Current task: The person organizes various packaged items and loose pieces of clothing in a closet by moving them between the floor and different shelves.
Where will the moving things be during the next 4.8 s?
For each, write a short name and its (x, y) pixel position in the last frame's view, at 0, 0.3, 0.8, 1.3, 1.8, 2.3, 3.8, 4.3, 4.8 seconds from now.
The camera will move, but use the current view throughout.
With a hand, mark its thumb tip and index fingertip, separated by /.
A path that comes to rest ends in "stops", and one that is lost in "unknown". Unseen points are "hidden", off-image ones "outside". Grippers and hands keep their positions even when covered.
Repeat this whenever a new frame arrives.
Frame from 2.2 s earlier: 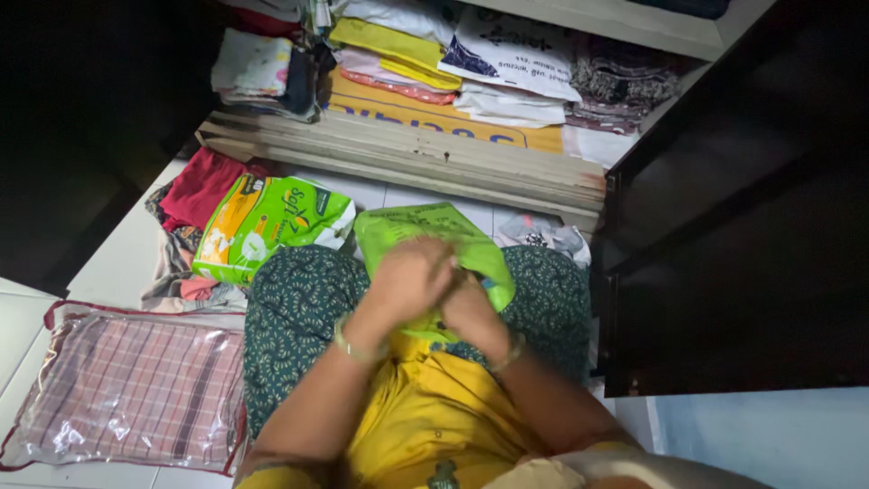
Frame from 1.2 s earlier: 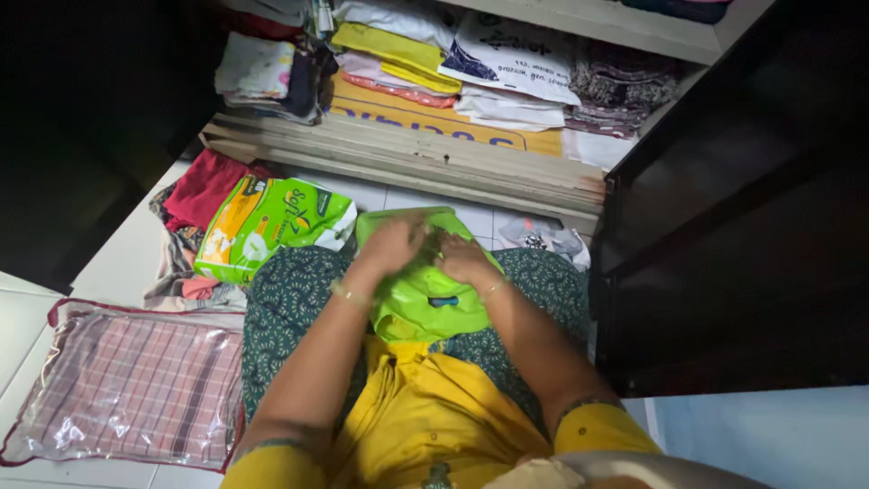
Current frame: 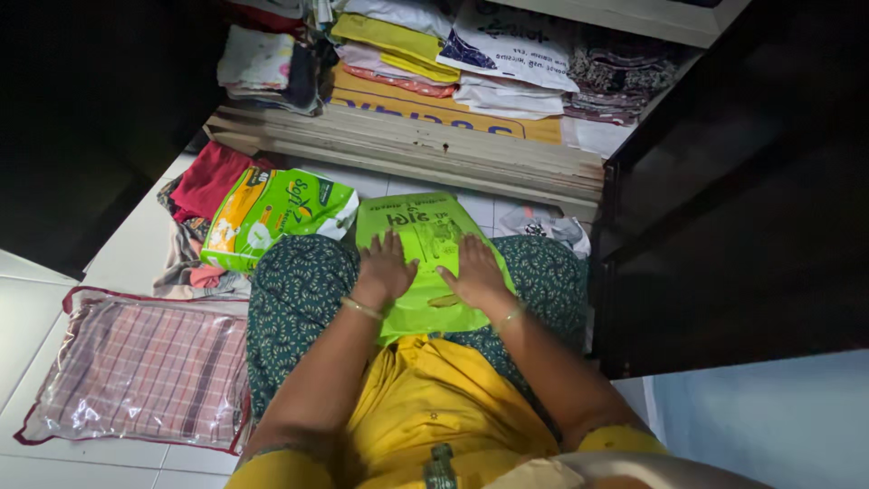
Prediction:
lime green plastic shopping bag: (426, 261) (425, 260) (429, 259) (432, 286) (175, 370) (109, 417) (96, 357) stops
left hand: (414, 262)/(393, 233) (407, 268)/(387, 238) (406, 279)/(381, 249) (348, 300)/(340, 280) outside (172, 478)/(160, 468) (291, 239)/(281, 219) (367, 148)/(363, 140) (386, 166)/(392, 160)
right hand: (439, 268)/(465, 235) (441, 271)/(470, 237) (448, 231)/(460, 241) (454, 244)/(446, 236) (163, 318)/(156, 285) (203, 358)/(194, 342) (482, 162)/(482, 156) (489, 108)/(490, 102) (503, 77)/(492, 84)

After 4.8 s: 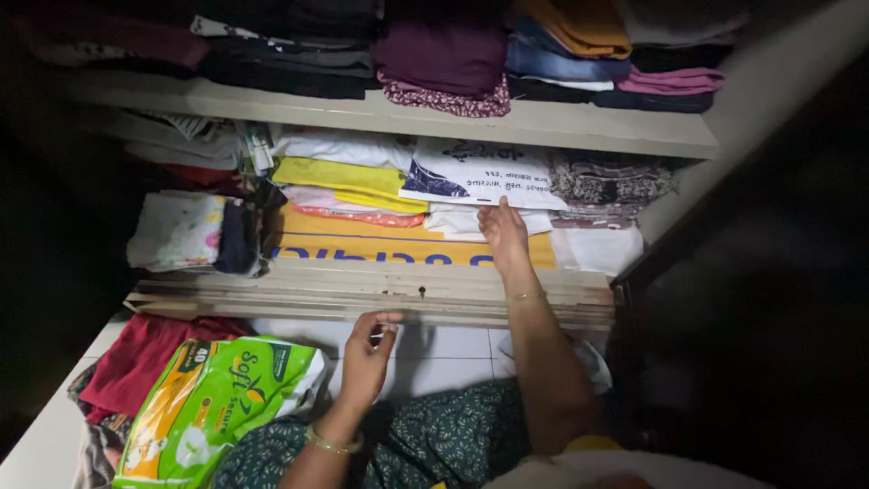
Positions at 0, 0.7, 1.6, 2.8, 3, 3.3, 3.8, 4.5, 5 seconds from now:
white plastic bag with navy print: (483, 174) (458, 222) (424, 282) (379, 335) (416, 363) (419, 375) (406, 389) (419, 388) (431, 400)
left hand: (393, 328)/(399, 319) (413, 332)/(415, 318) (392, 334)/(393, 327) (280, 322)/(231, 331) (332, 336)/(343, 332) (351, 334)/(349, 325) (354, 352)/(304, 322) (374, 374)/(376, 352) (341, 488)/outside
right hand: (505, 201)/(493, 206) (452, 290)/(442, 294) (522, 254)/(521, 241) (447, 336)/(439, 325) (496, 346)/(488, 340) (514, 331)/(469, 351) (436, 369)/(422, 352) (469, 343)/(446, 325) (494, 332)/(467, 316)

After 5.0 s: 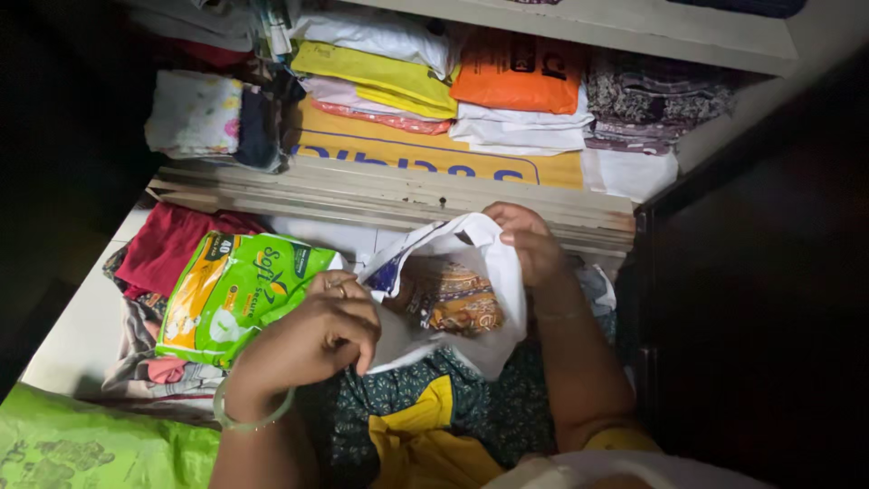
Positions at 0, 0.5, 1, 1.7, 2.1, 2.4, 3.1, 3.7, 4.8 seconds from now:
white plastic bag with navy print: (441, 295) (432, 304) (453, 302) (385, 274) (394, 268) (388, 298) (383, 334) (419, 344) outside
left hand: (356, 359)/(358, 369) (342, 334)/(352, 243) (382, 269)/(386, 256) (295, 217)/(308, 231) (302, 217)/(302, 247) (300, 241)/(287, 224) (331, 251)/(306, 224) (391, 291)/(383, 273) outside
right hand: (509, 235)/(483, 219) (502, 242)/(476, 233) (533, 235)/(503, 208) (471, 268)/(463, 267) (482, 246)/(471, 249) (476, 258)/(476, 259) (448, 317)/(435, 294) (446, 266)/(451, 233) outside/(138, 478)

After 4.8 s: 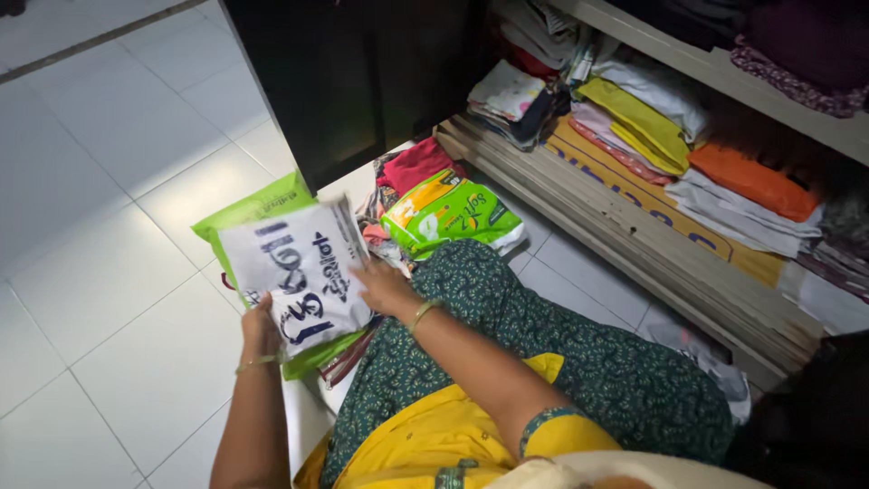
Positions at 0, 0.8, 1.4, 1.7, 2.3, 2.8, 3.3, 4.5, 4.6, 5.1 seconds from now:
white plastic bag with navy print: (299, 276) (297, 258) (357, 240) stops
orange plastic bag: (758, 170) (758, 170) (758, 170) (758, 170) (758, 170) (758, 170) (781, 162) (571, 235) (580, 232) (583, 270)
left hand: (266, 281)/(273, 276) (278, 307)/(250, 302) (591, 391)/(614, 380) (687, 438)/(727, 418) (540, 219)/(551, 223) (542, 249)/(553, 249) (538, 256)/(548, 257) (517, 237)/(546, 240) (530, 243)/(559, 250) (543, 272)/(554, 285)
right hand: (361, 295)/(349, 268) (374, 316)/(367, 299) (566, 284)/(571, 272) (558, 299)/(564, 283) (554, 281)/(560, 270) (768, 194)/(823, 192) (773, 180)/(810, 180) (606, 304)/(586, 284) (613, 311)/(596, 293) (606, 306)/(608, 308)

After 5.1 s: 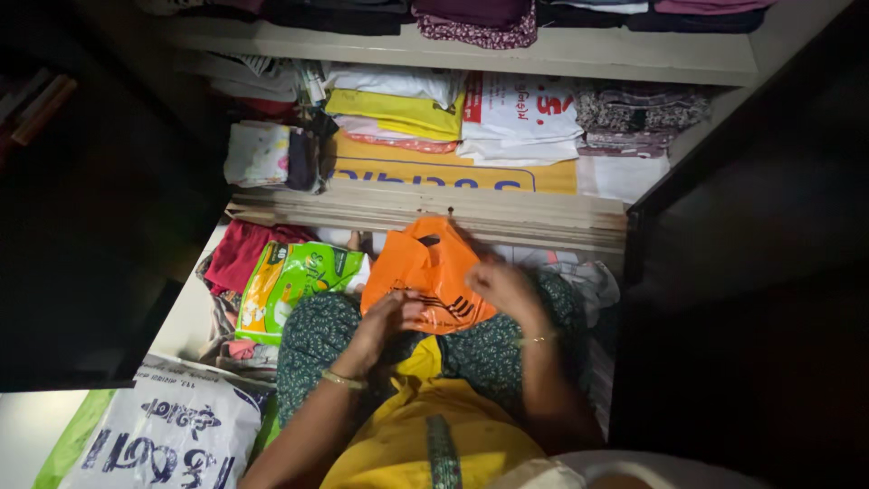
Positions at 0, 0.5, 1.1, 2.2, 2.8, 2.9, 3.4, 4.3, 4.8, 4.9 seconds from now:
orange plastic bag: (426, 277) (437, 273) (430, 277) (431, 285) (447, 283) (448, 289) (438, 300) (446, 336) (432, 330) (423, 305)
left hand: (400, 297)/(418, 300) (423, 263)/(425, 240) (426, 317)/(432, 308) (433, 329)/(425, 312) (430, 280)/(394, 230) (409, 287)/(382, 238) (369, 325)/(365, 302) (375, 366)/(389, 304) (362, 360)/(385, 337) (368, 344)/(375, 323)
right hand: (467, 290)/(472, 288) (467, 258)/(482, 233) (475, 261)/(474, 241) (473, 310)/(481, 266) (503, 290)/(504, 286) (513, 291)/(515, 289) (501, 294)/(506, 271) (534, 319)/(524, 315) (505, 315)/(500, 306) (499, 294)/(511, 295)

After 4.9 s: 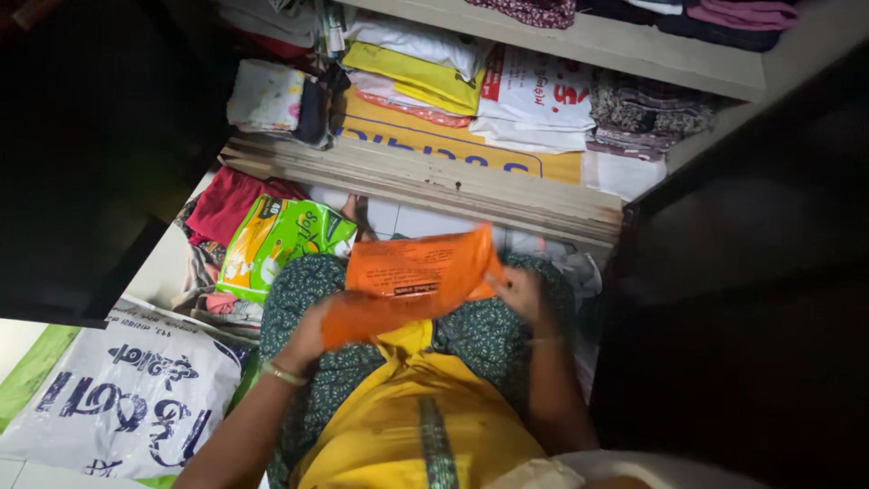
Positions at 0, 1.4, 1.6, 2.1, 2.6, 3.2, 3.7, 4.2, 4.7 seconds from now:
orange plastic bag: (414, 285) (416, 269) (416, 269) (423, 272) (434, 304) (109, 411) (139, 429) (113, 423) hidden
left hand: (352, 320)/(361, 298) (394, 254)/(385, 233) (389, 249)/(381, 232) (400, 255)/(393, 218) (414, 325)/(416, 290) (49, 442)/(57, 410) (53, 468)/(47, 449) (128, 398)/(86, 397) (362, 238)/(355, 219)
right hand: (489, 282)/(500, 284) (439, 236)/(444, 235) (453, 235)/(473, 240) (460, 255)/(462, 231) (497, 270)/(487, 236) (230, 391)/(192, 402) (248, 447)/(234, 445) (295, 380)/(279, 379) (545, 134)/(558, 115)

